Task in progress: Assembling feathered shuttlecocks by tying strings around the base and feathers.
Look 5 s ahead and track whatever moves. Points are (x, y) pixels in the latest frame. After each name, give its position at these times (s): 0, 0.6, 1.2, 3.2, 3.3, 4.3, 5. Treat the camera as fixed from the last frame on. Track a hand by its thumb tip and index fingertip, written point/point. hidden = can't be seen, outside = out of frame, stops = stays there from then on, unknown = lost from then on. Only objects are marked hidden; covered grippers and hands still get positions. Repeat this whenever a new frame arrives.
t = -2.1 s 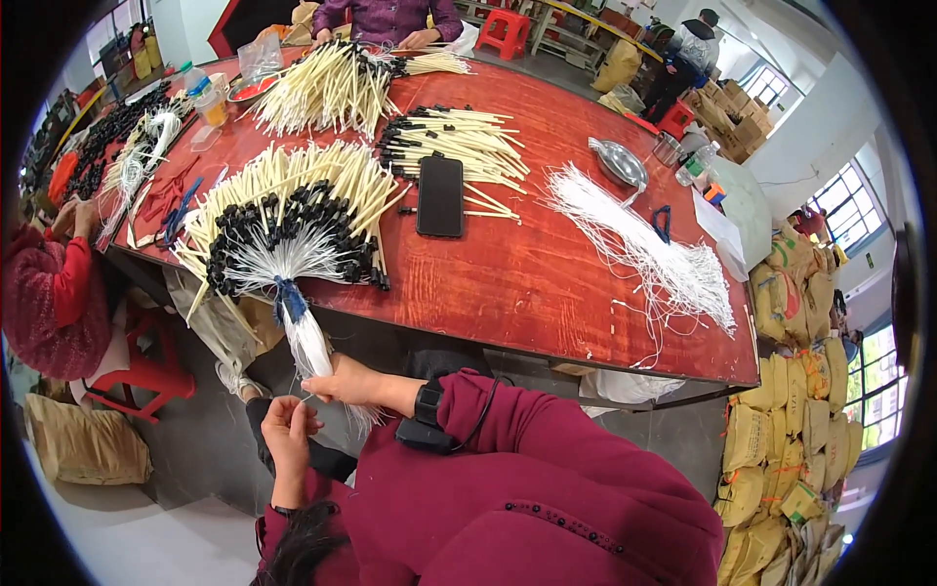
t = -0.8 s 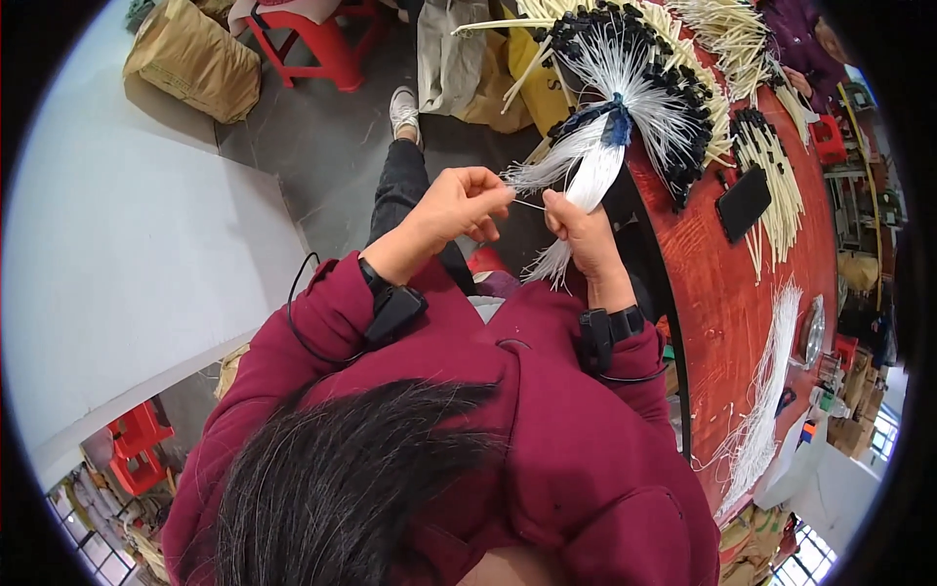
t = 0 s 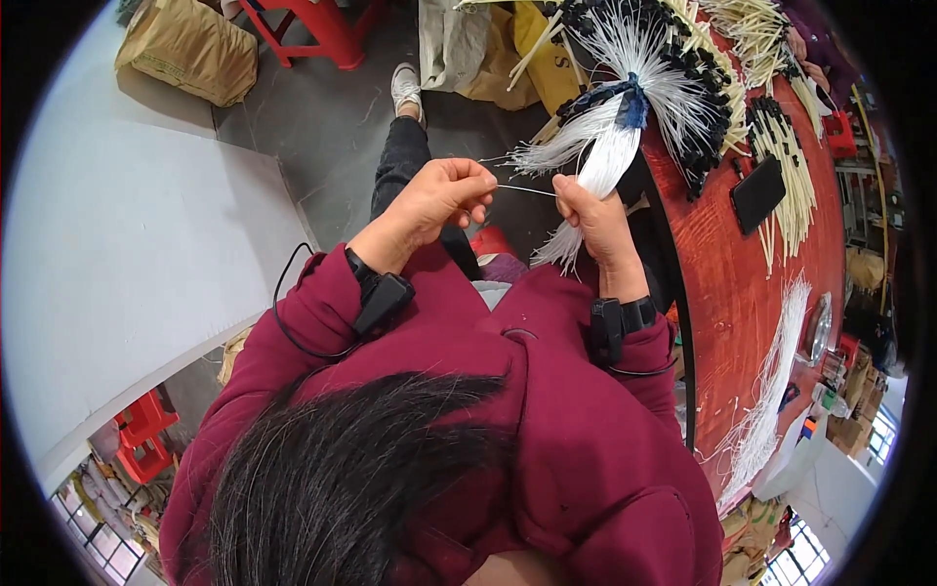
left hand: (492, 177)/(492, 186) (487, 175)/(483, 183) (503, 185)/(496, 197) (525, 226)/(527, 231) (523, 231)/(525, 236) (535, 188)/(531, 183) (541, 180)/(536, 185)
right hand: (559, 177)/(572, 208) (564, 180)/(578, 210) (562, 182)/(578, 211) (566, 166)/(550, 176) (566, 165)/(551, 176) (559, 170)/(559, 191) (562, 170)/(564, 195)

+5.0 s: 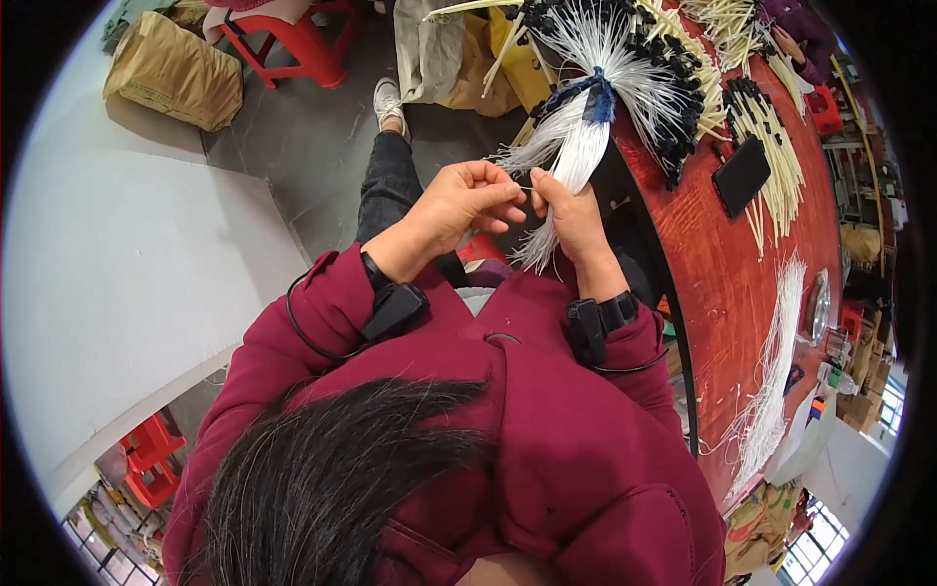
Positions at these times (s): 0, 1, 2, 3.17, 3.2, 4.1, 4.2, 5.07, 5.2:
left hand: (516, 183)/(513, 189) (492, 175)/(493, 194) (483, 178)/(485, 191) (481, 182)/(478, 189) (482, 183)/(478, 190) (531, 210)/(526, 212) (536, 216)/(531, 218) (497, 203)/(499, 207) (526, 176)/(531, 178)
right hand: (537, 172)/(541, 196) (538, 177)/(545, 200) (540, 179)/(547, 202) (536, 180)/(546, 200) (535, 180)/(545, 200) (543, 171)/(514, 175) (541, 170)/(512, 174) (536, 171)/(525, 187) (535, 168)/(525, 189)

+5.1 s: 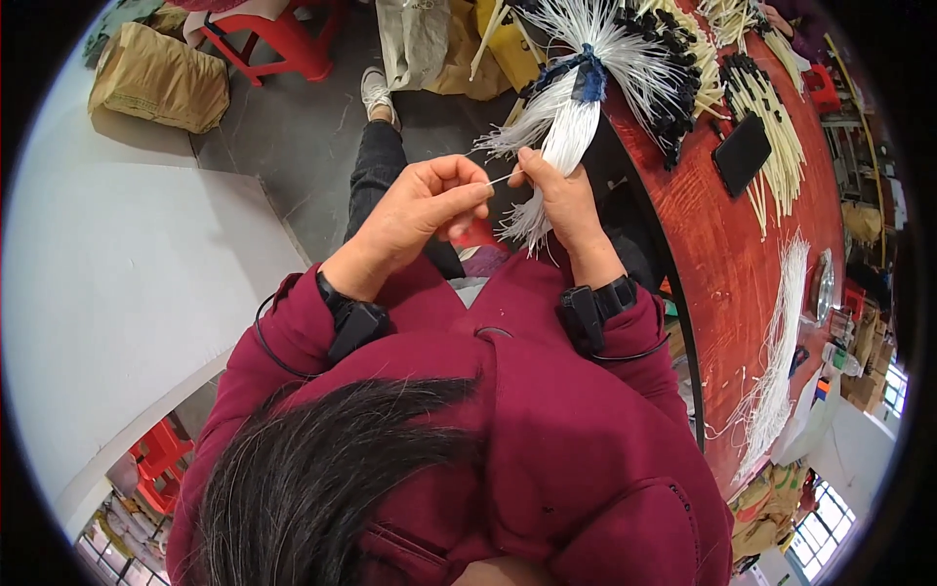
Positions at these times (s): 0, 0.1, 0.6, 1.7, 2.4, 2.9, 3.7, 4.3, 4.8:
left hand: (486, 188)/(488, 192) (515, 159)/(521, 161) (500, 182)/(498, 169) (487, 156)/(483, 161) (478, 162)/(479, 178) (480, 177)/(478, 186) (471, 175)/(471, 192) (423, 144)/(426, 155) (515, 200)/(513, 205)

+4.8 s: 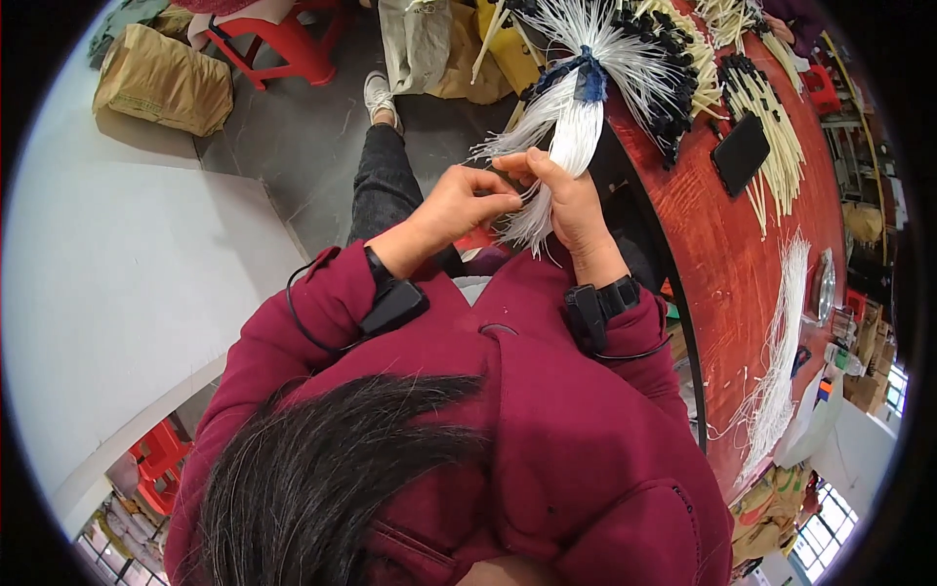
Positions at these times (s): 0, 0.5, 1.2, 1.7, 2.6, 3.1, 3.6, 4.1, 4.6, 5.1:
left hand: (518, 201)/(516, 206) (459, 226)/(456, 234) (495, 124)/(496, 124) (487, 187)/(481, 181) (457, 159)/(455, 161) (468, 165)/(468, 175) (448, 156)/(458, 169) (449, 182)/(451, 188) (435, 151)/(455, 176) (445, 174)/(443, 189)

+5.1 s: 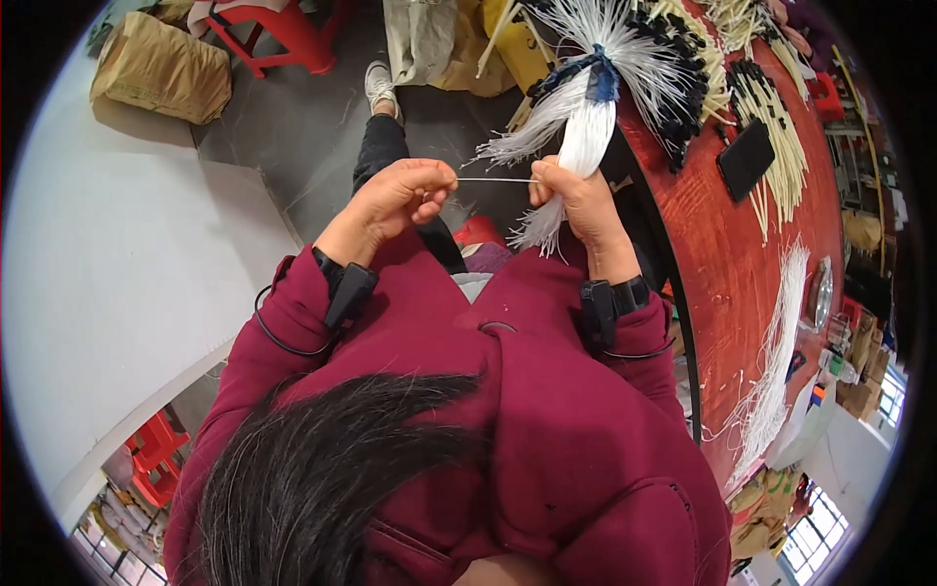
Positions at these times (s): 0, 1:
left hand: (448, 168)/(446, 183) (488, 197)/(487, 204)
right hand: (541, 163)/(543, 187) (544, 152)/(526, 163)

